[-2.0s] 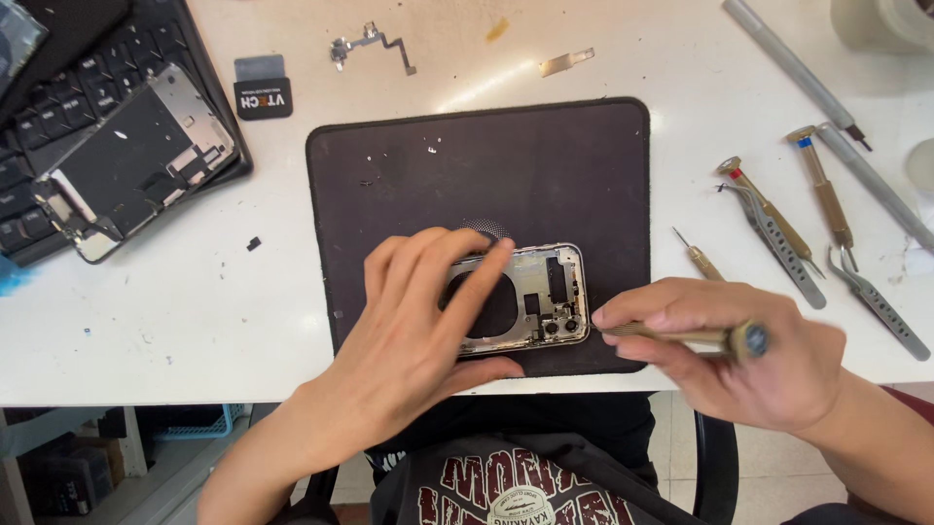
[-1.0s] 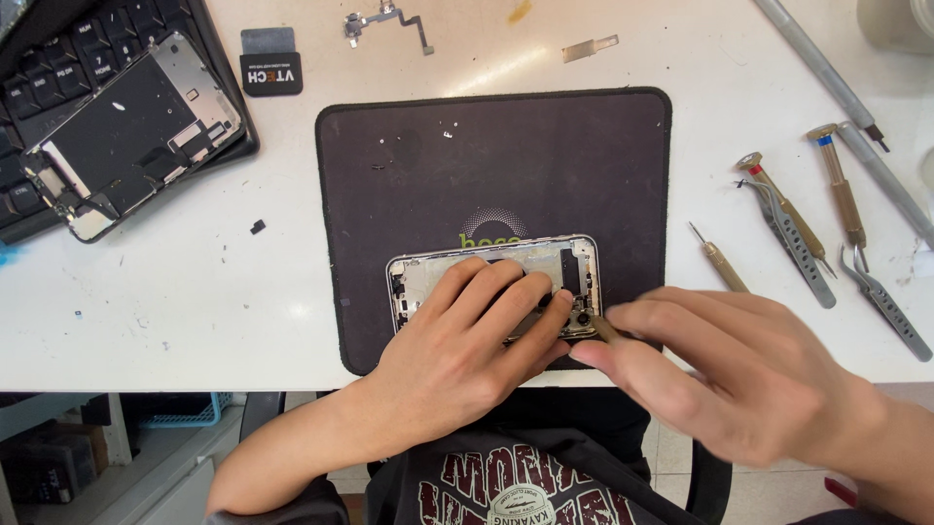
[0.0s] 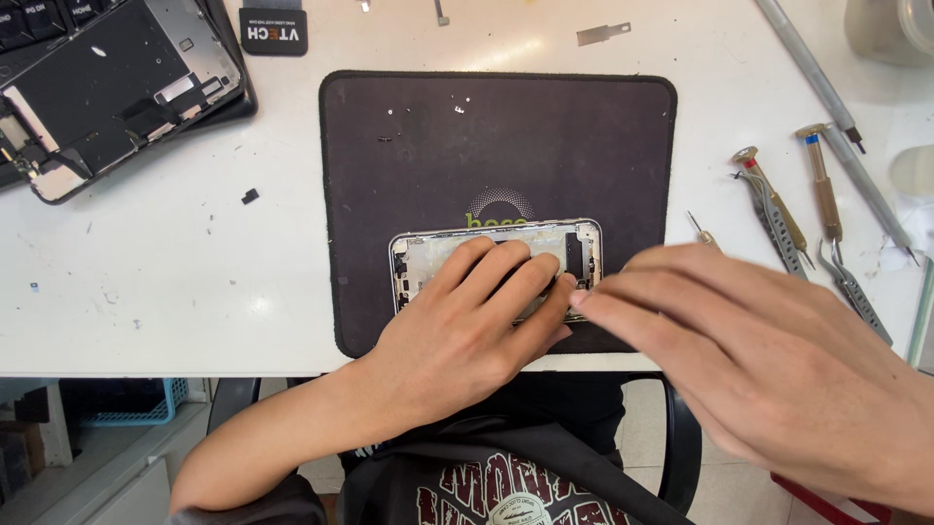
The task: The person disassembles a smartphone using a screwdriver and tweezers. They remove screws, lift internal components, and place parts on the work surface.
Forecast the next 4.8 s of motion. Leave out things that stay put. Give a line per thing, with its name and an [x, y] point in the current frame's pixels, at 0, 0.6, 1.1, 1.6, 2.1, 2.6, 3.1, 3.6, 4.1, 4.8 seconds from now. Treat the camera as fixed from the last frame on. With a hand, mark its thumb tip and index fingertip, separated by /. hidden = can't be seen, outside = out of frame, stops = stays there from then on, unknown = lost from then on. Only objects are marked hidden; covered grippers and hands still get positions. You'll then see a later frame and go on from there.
brass screwdriver with black band: hidden [704, 325] [707, 292] [722, 285] [705, 292] [688, 291] stops
left hand: [558, 336]/[560, 283] [560, 345]/[569, 282] [589, 319]/[589, 298] [457, 214]/[462, 191] [540, 339]/[550, 261] [563, 340]/[577, 289] [565, 338]/[570, 287] [560, 341]/[573, 296] [562, 344]/[574, 301] [564, 347]/[576, 305]
right hand: [646, 342]/[593, 284] [679, 333]/[686, 250] [678, 292]/[723, 211] [696, 277]/[749, 208] [676, 287]/[723, 218] [666, 293]/[700, 219] [675, 288]/[695, 226] [674, 290]/[687, 231] [676, 288]/[686, 243] [676, 290]/[683, 246]

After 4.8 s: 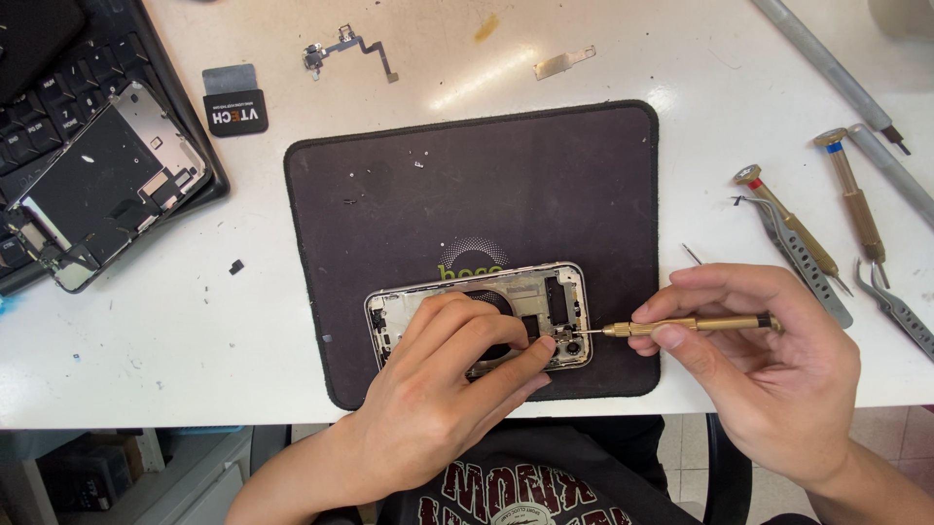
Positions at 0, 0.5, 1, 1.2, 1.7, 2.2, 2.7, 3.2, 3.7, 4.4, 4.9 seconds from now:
silver phone housing: [479, 325] [476, 325] [474, 323] [475, 324] [473, 324] [476, 356] [475, 357] [466, 333] stops
brass screwdriver with black band: [683, 325] [676, 322] [675, 323] [685, 329] [715, 323] [744, 358] [742, 357] [661, 235] [683, 227] stops
brass screwdriver with red band: [794, 227] [794, 227] [794, 227] [794, 227] [794, 227] [794, 227] [794, 227] [794, 227] [786, 205] [618, 304] [608, 305]
left hand: [544, 393]/[552, 351] [543, 392]/[551, 352] [544, 390]/[548, 348] [540, 392]/[541, 350] [508, 389]/[500, 276] [503, 392]/[528, 321] [502, 383]/[532, 330] [511, 384]/[513, 305] [518, 379]/[524, 309] [511, 381]/[520, 310] [511, 375]/[518, 316]
right hand: [671, 323]/[676, 275] [666, 324]/[661, 279] [665, 322]/[667, 282] [673, 325]/[680, 280] [704, 322]/[760, 231] [715, 359]/[822, 280] [712, 354]/[817, 272] [667, 293]/[676, 235] [776, 209]/[795, 184] [612, 327]/[647, 210] [602, 322]/[633, 226]

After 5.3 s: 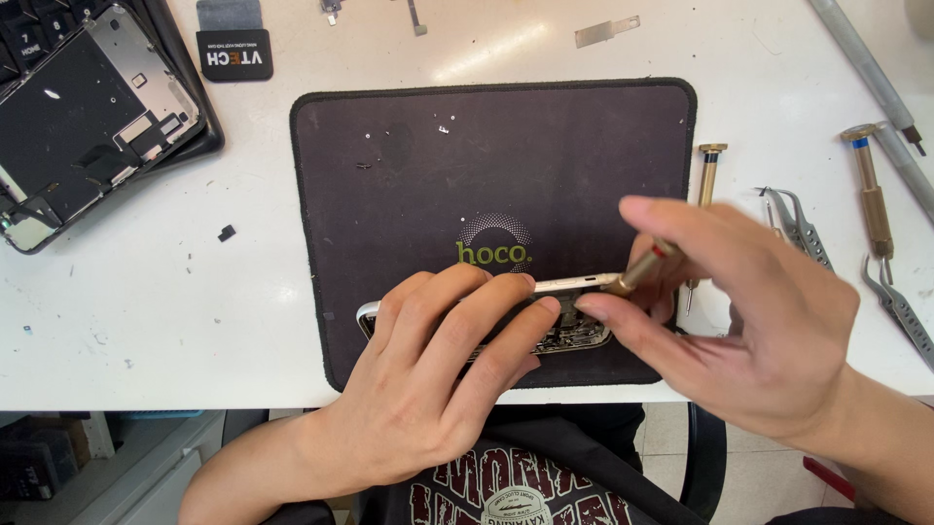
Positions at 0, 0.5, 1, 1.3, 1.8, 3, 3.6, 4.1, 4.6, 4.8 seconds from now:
brass screwdriver with red band: [630, 277] [620, 261] [623, 260] [622, 258] [883, 215] [839, 194] stops
brass screwdriver with red band: [773, 266] [773, 266] [773, 266] [773, 266] [773, 266] [829, 329] [633, 283] [631, 279] [619, 288] [617, 269]
right hand: [601, 301]/[635, 193] [606, 271]/[629, 164] [607, 275]/[633, 161] [602, 275]/[630, 159] [842, 201]/outside [783, 353]/[777, 310] [610, 302]/[631, 188] [609, 306]/[628, 192] [587, 310]/[601, 208] [585, 282]/[596, 181]

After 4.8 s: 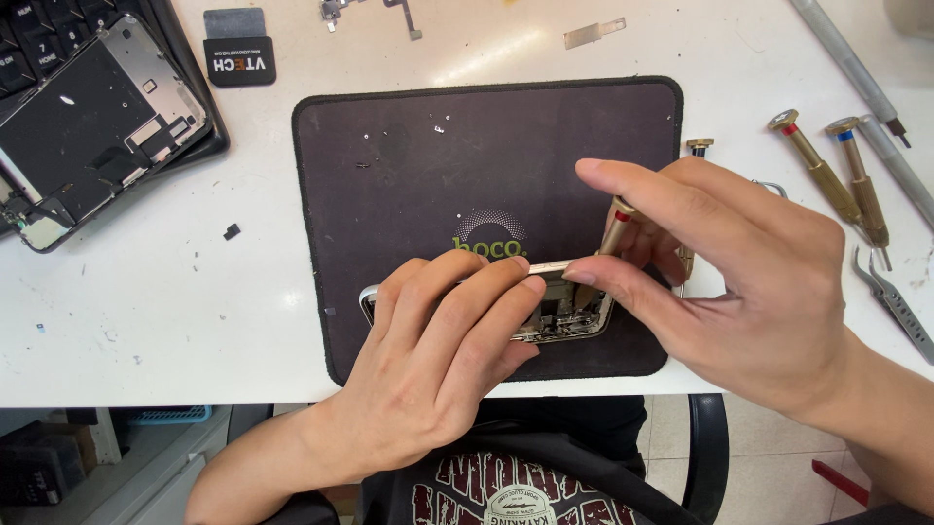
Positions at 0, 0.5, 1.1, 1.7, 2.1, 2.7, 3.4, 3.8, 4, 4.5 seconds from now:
silver phone housing: [487, 305] [486, 306] [487, 305] [490, 302] [489, 303] [489, 305] [489, 303] [492, 302] [497, 313] [503, 317]
brass screwdriver with red band: [607, 251] [606, 250] [605, 247] [606, 247] [609, 248] [611, 251] [605, 251] [623, 255] [642, 240] [636, 236]
left hand: [529, 347]/[529, 279] [530, 349]/[530, 283] [531, 351]/[528, 280] [530, 351]/[526, 277] [532, 351]/[530, 278] [533, 355]/[530, 278] [528, 356]/[527, 271] [527, 353]/[523, 262] [531, 368]/[526, 265] [565, 363]/[540, 288]
right hand: [579, 268]/[586, 167] [602, 266]/[584, 149] [583, 261]/[588, 153] [591, 266]/[585, 161] [600, 266]/[591, 156] [583, 285]/[593, 157] [597, 280]/[580, 158] [605, 282]/[615, 167] [632, 251]/[650, 129] [623, 251]/[660, 122]

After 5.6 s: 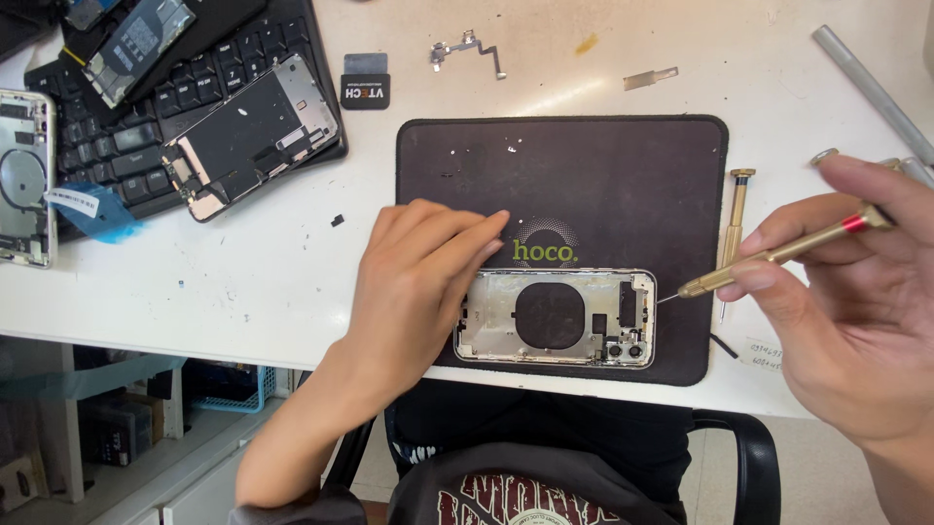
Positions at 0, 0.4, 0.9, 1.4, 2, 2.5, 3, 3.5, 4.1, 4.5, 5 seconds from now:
brass screwdriver with red band: [773, 257] [726, 274] [707, 288] [707, 288] [704, 286] [701, 288] [698, 289] [703, 288] [783, 280] [814, 285] [861, 303]
small metal bracket: hidden hidden hidden hidden hidden hidden hidden [633, 335] [504, 310] [424, 294] [329, 276]
left hand: [491, 251]/[501, 217] [588, 371]/[617, 326] [618, 365]/[631, 328] [618, 366]/[625, 335] [610, 373]/[622, 344] [617, 369]/[618, 347] [621, 366]/[619, 342] [623, 356]/[620, 338] [477, 304]/[472, 294] [400, 292]/[394, 283] [322, 276]/[315, 274]
right hand: [747, 261]/[821, 157] [710, 286]/[749, 189] [686, 302]/[720, 212] [689, 300]/[721, 213] [688, 301]/[713, 214] [686, 299]/[714, 212] [682, 299]/[704, 216] [685, 301]/[712, 214] [770, 279]/[828, 195] [801, 277]/[875, 207] [864, 307]/[923, 256]

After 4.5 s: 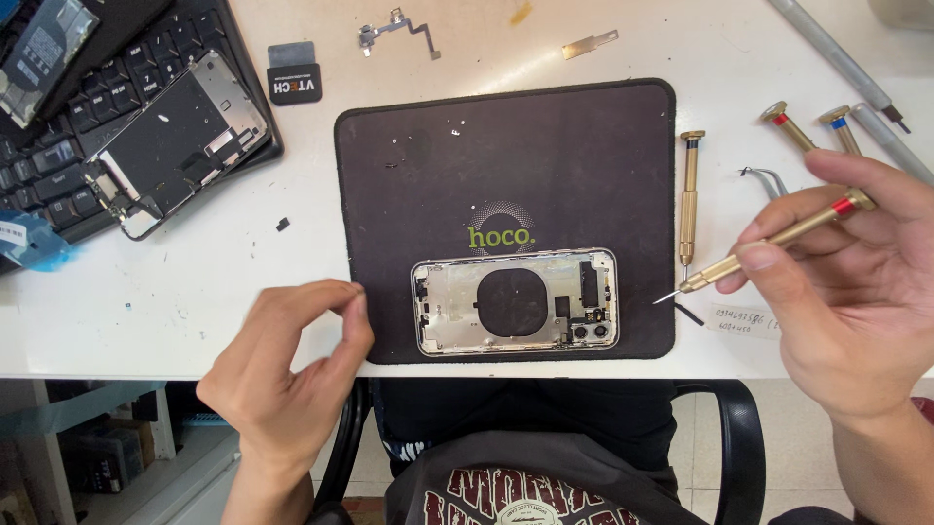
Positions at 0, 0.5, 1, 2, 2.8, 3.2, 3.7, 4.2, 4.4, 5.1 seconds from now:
silver phone housing: [515, 302] [515, 302] [515, 302] [515, 307] [513, 301] [519, 310] [554, 322] [550, 337] [562, 345] [580, 320]
brass screwdriver with red band: [769, 244] [825, 258] [826, 254] [824, 292] [823, 303] [837, 275] [805, 274] [760, 279] [757, 266] hidden
small metal bracket: [378, 291] [281, 282] [255, 259] stops
left hand: [353, 292]/[343, 283] [274, 283]/[264, 282] [248, 272]/[240, 269] [561, 367]/[561, 338] [536, 368]/[534, 291] [537, 369]/[519, 260] [578, 361]/[520, 269] [457, 370]/[493, 340] [488, 395]/[500, 377] [589, 385]/[585, 343]
right hand: [757, 237]/[822, 157] [828, 261]/[882, 204] [830, 256]/[879, 200] [825, 286]/[891, 229] [841, 301]/[828, 302] [850, 275]/[906, 220] [798, 276]/[861, 259] [743, 277]/[750, 254] [735, 277]/[740, 248] [674, 191]/[700, 153]

